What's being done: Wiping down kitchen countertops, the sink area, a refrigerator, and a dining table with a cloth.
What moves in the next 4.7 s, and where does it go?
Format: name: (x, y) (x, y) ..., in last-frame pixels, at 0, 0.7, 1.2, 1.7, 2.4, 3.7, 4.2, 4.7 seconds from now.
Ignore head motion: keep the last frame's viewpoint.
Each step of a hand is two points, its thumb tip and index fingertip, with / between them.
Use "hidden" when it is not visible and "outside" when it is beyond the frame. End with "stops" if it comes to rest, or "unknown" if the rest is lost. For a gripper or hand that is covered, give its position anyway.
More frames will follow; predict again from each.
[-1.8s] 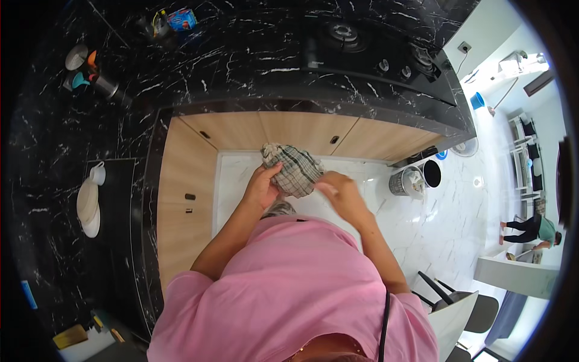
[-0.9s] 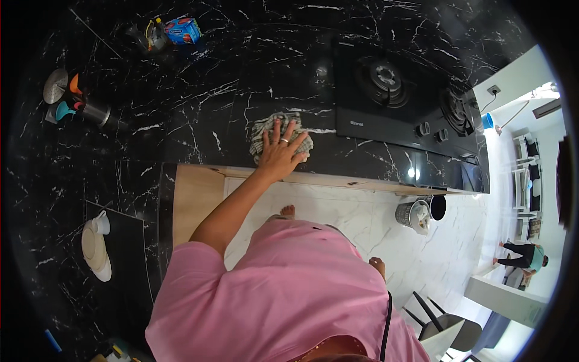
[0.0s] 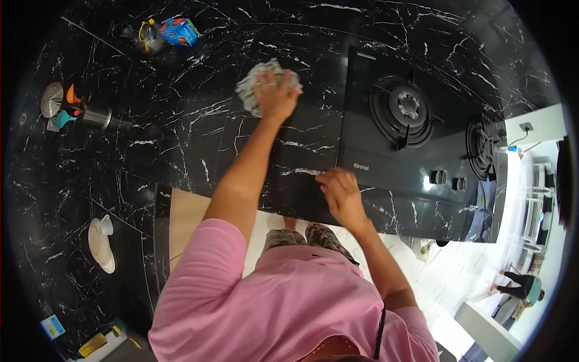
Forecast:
grey checked cloth: (267, 89) (177, 150) (180, 153) (216, 109) (251, 49) (327, 86) (313, 168) (331, 197)
left hand: (297, 88)/(287, 70) (197, 135)/(183, 127) (198, 158)/(190, 138) (234, 119)/(234, 99) (272, 49)/(266, 35) (341, 100)/(351, 83) (318, 196)/(335, 181) (206, 187)/(203, 175)
right hand: (325, 188)/(320, 180) (376, 178)/(371, 172) (298, 164)/(293, 159) (255, 176)/(250, 170) (284, 178)/(282, 172) (313, 190)/(309, 182) (314, 189)/(310, 180) (310, 223)/(303, 200)

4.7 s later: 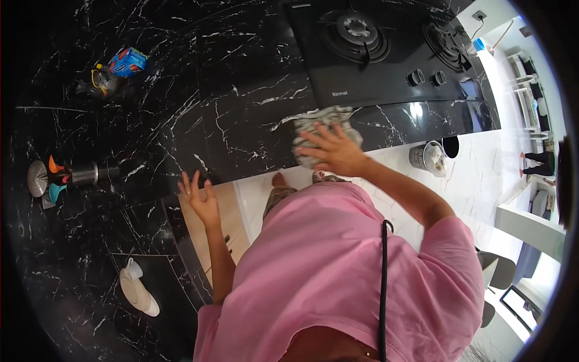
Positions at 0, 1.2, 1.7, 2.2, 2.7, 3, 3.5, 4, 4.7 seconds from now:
grey checked cloth: (326, 136) (428, 126) (267, 126) (294, 110) (235, 159) (137, 206) (124, 192) (147, 233) (64, 296)
left hand: (208, 182)/(201, 173) (213, 186)/(193, 177) (218, 186)/(196, 178) (281, 270)/(274, 270) (239, 303)/(234, 297) (196, 300)/(188, 295) (169, 270)/(162, 268) (170, 263)/(159, 270) (179, 261)/(162, 265)
right hand: (318, 170)/(301, 150) (396, 124)/(407, 106) (253, 159)/(238, 139) (272, 127)/(273, 98) (238, 142)/(227, 140) (142, 216)/(136, 204) (133, 211)/(123, 206) (139, 232)/(139, 230) (77, 304)/(67, 306)

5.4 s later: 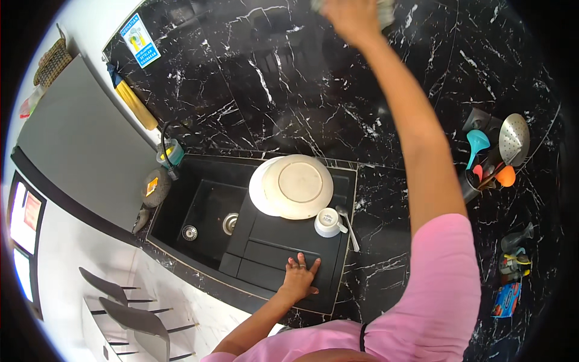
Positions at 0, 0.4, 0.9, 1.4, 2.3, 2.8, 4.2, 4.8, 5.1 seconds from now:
grey checked cloth: (357, 11) (365, 124) (423, 118) (447, 133) (418, 167) (398, 187) (282, 260) (380, 308) (316, 306)
left hand: (315, 292)/(320, 260) (316, 291)/(321, 257) (308, 295)/(313, 261) (308, 294)/(313, 259) (306, 295)/(312, 259) (310, 291)/(316, 254) (240, 284)/(237, 271) (238, 284)/(236, 268) (236, 275)/(231, 259)
right hand: (326, 12)/outside (362, 135)/(351, 124) (408, 110)/(427, 104) (438, 123)/(458, 123) (408, 82)/(416, 63) (394, 181)/(388, 168) (260, 274)/(265, 256) (363, 300)/(381, 292) (300, 312)/(311, 300)

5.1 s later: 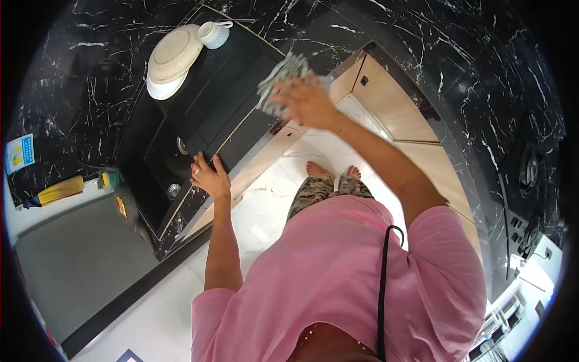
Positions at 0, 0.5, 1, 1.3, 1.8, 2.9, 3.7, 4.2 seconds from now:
grey checked cloth: (288, 85) (283, 85) (211, 89) (211, 108) (269, 103) (229, 291) (260, 305) (273, 313)
grey dining chair: (243, 306) (243, 306) (243, 306) (243, 306) (243, 306) (243, 306) (249, 333) (263, 342)
left hand: (216, 155)/(200, 151) (217, 153)/(201, 151) (218, 164)/(206, 154) (198, 195)/(194, 187) (191, 218)/(188, 211) (227, 300)/(227, 296) (260, 316)/(260, 307) (282, 324)/(280, 320)
right hand: (287, 108)/(277, 86) (270, 112)/(267, 87) (204, 115)/(198, 100) (202, 131)/(197, 115) (260, 125)/(257, 105) (218, 244)/(219, 241) (230, 336)/(231, 327) (254, 345)/(254, 341)

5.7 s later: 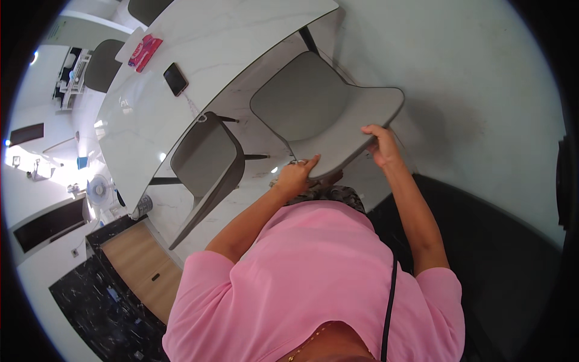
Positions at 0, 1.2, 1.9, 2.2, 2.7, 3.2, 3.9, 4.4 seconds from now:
grey checked cloth: (312, 184) (406, 206) (428, 194) (442, 252) outside (399, 361) (342, 350) (322, 325)
grey dining chair: (324, 116) (294, 79) stops
left hand: (316, 184)/(319, 155) (427, 199)/(421, 194) (451, 199)/(443, 194) (477, 219)/(461, 229) (460, 188)/(449, 193) (436, 265)/(430, 264) (384, 309)/(383, 305) (343, 328)/(333, 324)
right hand: (366, 127)/(364, 120) (428, 278)/(434, 290) (444, 274)/(450, 291) (441, 258)/(453, 266) (439, 355)/outside (398, 349)/(414, 346) (346, 348)/(347, 356) (296, 341)/(312, 342)

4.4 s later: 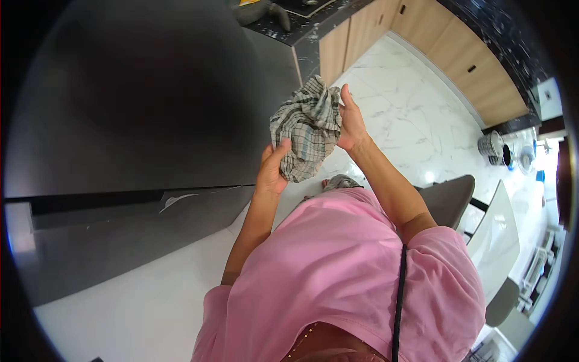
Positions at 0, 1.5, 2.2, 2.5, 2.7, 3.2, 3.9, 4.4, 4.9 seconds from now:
grey checked cloth: (307, 129) (364, 72) (348, 44) outside (206, 22) outside hidden hidden (142, 14)
left hand: (277, 136)/(290, 125) (343, 71)/(356, 65) (306, 72)/(316, 71) (263, 114)/(262, 115) (249, 117)/(243, 126) outside/(174, 17) (214, 12)/(178, 42) (213, 16)/(177, 47) (217, 20)/(187, 55)
right hand: (336, 88)/(311, 90) (366, 76)/(361, 62) (348, 33)/(339, 38) outside (207, 23)/(198, 24) outside outside unknown

